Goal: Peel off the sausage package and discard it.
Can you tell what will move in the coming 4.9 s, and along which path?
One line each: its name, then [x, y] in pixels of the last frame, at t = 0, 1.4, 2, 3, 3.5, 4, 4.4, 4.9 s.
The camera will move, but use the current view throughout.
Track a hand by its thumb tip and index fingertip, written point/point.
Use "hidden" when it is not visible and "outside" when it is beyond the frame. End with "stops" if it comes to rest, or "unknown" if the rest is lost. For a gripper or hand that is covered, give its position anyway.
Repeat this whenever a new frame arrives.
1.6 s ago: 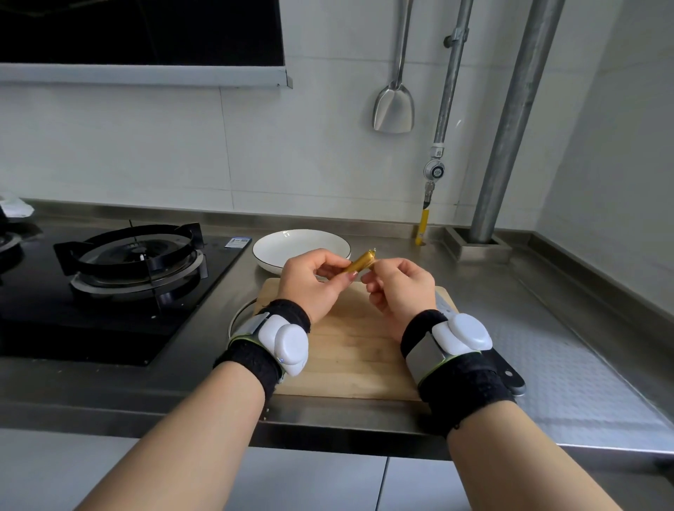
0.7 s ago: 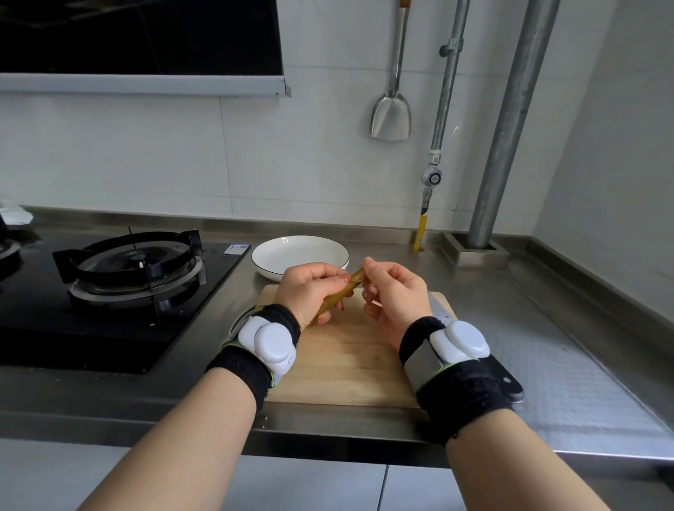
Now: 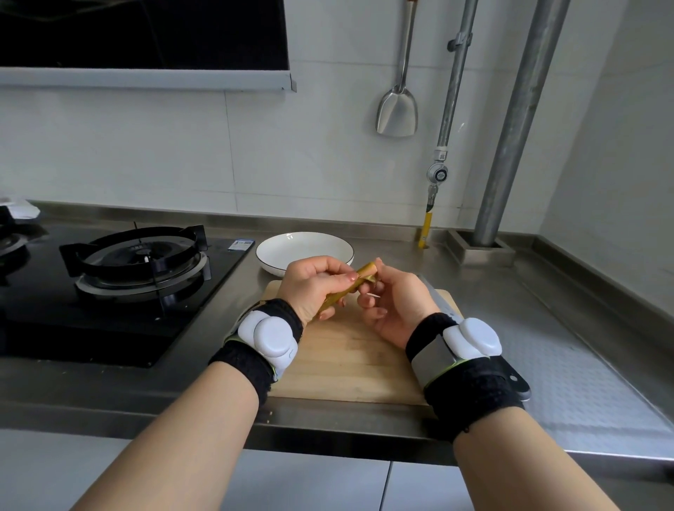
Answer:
pink sausage: [348, 287] [351, 268] [351, 274] [344, 280] [344, 277] [368, 264] [370, 258] [361, 260]
yellow sausage wrapper: [349, 286] [352, 269] [351, 274] [345, 283] [345, 278] [366, 267] [360, 269] [351, 271]
left hand: [354, 278]/[354, 278] [323, 246]/[329, 248] [321, 255]/[329, 254] [320, 235]/[333, 260] [325, 265]/[334, 266] [339, 256]/[340, 278] [349, 295]/[363, 273] [364, 290]/[359, 279]
right hand: [371, 266]/[365, 282] [350, 280]/[354, 276] [346, 285]/[356, 280] [351, 280]/[342, 289] [340, 291]/[345, 288] [349, 277]/[359, 274] [361, 262]/[356, 264] [383, 239]/[355, 263]

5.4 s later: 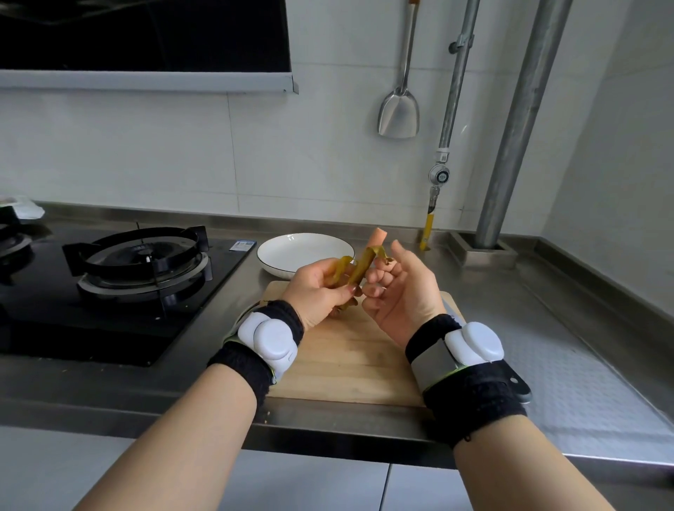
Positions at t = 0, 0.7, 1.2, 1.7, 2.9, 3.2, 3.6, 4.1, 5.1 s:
pink sausage: [362, 264] [349, 260] [334, 250] [323, 245] [373, 256] [371, 254] [370, 266] [368, 255] [360, 270]
yellow sausage wrapper: [356, 269] [342, 267] [328, 263] [322, 268] [355, 271] [353, 274] [351, 280] [349, 280] [345, 293]
left hand: [353, 287]/[358, 275] [342, 273]/[349, 271] [325, 258]/[333, 262] [315, 256]/[321, 249] [348, 272]/[354, 276] [342, 274]/[348, 283] [337, 267]/[346, 268] [333, 262]/[341, 261] [341, 269]/[332, 276]
right hand: [384, 243]/[378, 266] [358, 272]/[366, 280] [342, 287]/[353, 294] [348, 300]/[353, 308] [362, 272]/[375, 271] [350, 282]/[376, 280] [344, 294]/[369, 289] [343, 278]/[355, 273] [346, 275]/[345, 276]

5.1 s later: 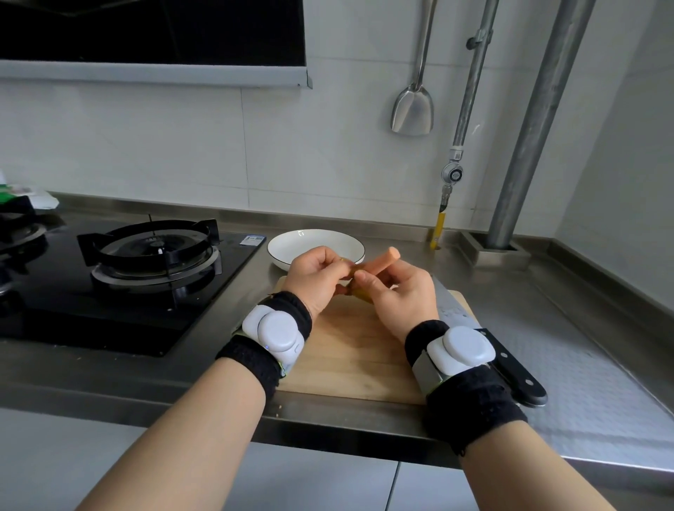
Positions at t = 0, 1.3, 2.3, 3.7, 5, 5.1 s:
pink sausage: [373, 267] [414, 251] [397, 265] [407, 269] [368, 290] [366, 292]
yellow sausage wrapper: [357, 290] [369, 265] [350, 275] [365, 284] [318, 279] [317, 280]
left hand: [353, 265]/[345, 272] [323, 257]/[335, 255] [350, 264]/[340, 277] [350, 259]/[352, 275] [307, 251]/[320, 258] [309, 254]/[321, 256]
right hand: [358, 271]/[358, 273] [414, 249]/[408, 241] [382, 251]/[391, 263] [376, 256]/[371, 265] [364, 294]/[374, 277] [371, 295]/[374, 283]

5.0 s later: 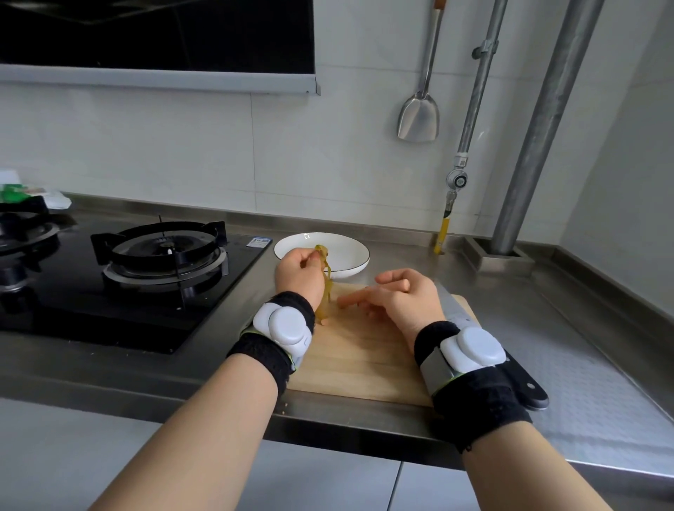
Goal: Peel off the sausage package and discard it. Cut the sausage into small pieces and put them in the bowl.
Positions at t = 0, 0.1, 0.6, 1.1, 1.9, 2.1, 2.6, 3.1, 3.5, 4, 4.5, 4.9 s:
pink sausage: [373, 293] [371, 294] [363, 303] [373, 311] [373, 311] [373, 311] [373, 311] [373, 311] [373, 311] [373, 311] [380, 308] [364, 308]
yellow sausage wrapper: [324, 280] [324, 282] [328, 287] [320, 299] [112, 492] outside outside outside outside outside hidden hidden
cleaver with black handle: [469, 323] [469, 323] [469, 323] [469, 323] [469, 323] [469, 323] [469, 323] [469, 323] [469, 323] [469, 323] [443, 315] [445, 303]
left hand: [314, 253]/[326, 260] [315, 257]/[327, 259] [325, 255]/[329, 243] [326, 277]/[334, 267] [153, 405]/[175, 368] [103, 483]/[114, 443] unknown
right hand: [369, 296]/[379, 280] [376, 298]/[379, 286] [375, 296]/[367, 292] [358, 298]/[350, 290] [257, 372]/[266, 365] [254, 380]/[264, 367] [253, 391]/[263, 369] [249, 392]/[262, 368] [255, 389]/[263, 367] [326, 350]/[328, 322] [462, 343]/[468, 336] [459, 335]/[473, 316]

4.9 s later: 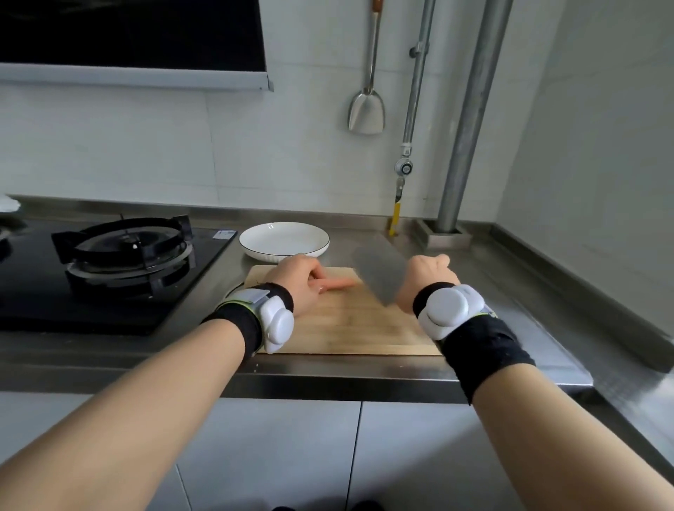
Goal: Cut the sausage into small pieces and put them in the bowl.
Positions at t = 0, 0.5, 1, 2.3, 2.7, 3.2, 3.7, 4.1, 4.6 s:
pink sausage: [324, 283] [310, 288] [313, 289] [311, 291] [312, 290] [313, 288] [311, 287] stops
cleaver with black handle: [394, 274] [359, 270] [352, 265] [344, 271] [344, 271] [344, 261] [341, 264] [341, 270] [338, 272]
right hand: [404, 298]/[416, 282] [379, 275]/[376, 263] [366, 270]/[369, 270] [358, 272]/[359, 276] [356, 274]/[359, 282] [360, 265]/[364, 272] [354, 266]/[358, 273] [354, 271]/[357, 276] [355, 275]/[355, 281]

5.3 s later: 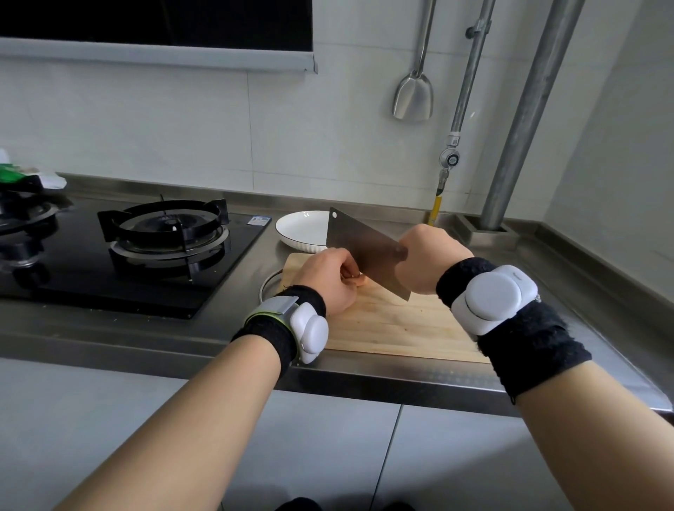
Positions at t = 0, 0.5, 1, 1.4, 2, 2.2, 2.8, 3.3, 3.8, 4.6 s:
cleaver with black handle: [385, 257] [383, 259] [380, 263] [378, 267] [376, 256] [379, 250] [376, 247] [372, 256] [389, 252] [394, 252]
small sausage slices: hidden hidden hidden hidden hidden hidden hidden hidden [332, 232] [353, 235]
left hand: [360, 278]/[355, 276] [357, 280]/[355, 275] [356, 280]/[357, 276] [355, 280]/[357, 275] [352, 280]/[355, 281] [344, 271]/[348, 271] [334, 208]/[363, 222] [344, 219]/[357, 222] [324, 204]/[343, 224] [318, 193]/[320, 201]
right hand: [408, 261]/[408, 267] [403, 262]/[403, 266] [399, 265]/[400, 269] [395, 269]/[400, 272] [398, 265]/[398, 265] [400, 259]/[401, 263] [376, 253]/[375, 254] [369, 259]/[367, 261] [382, 251]/[379, 255] [385, 250]/[377, 256]

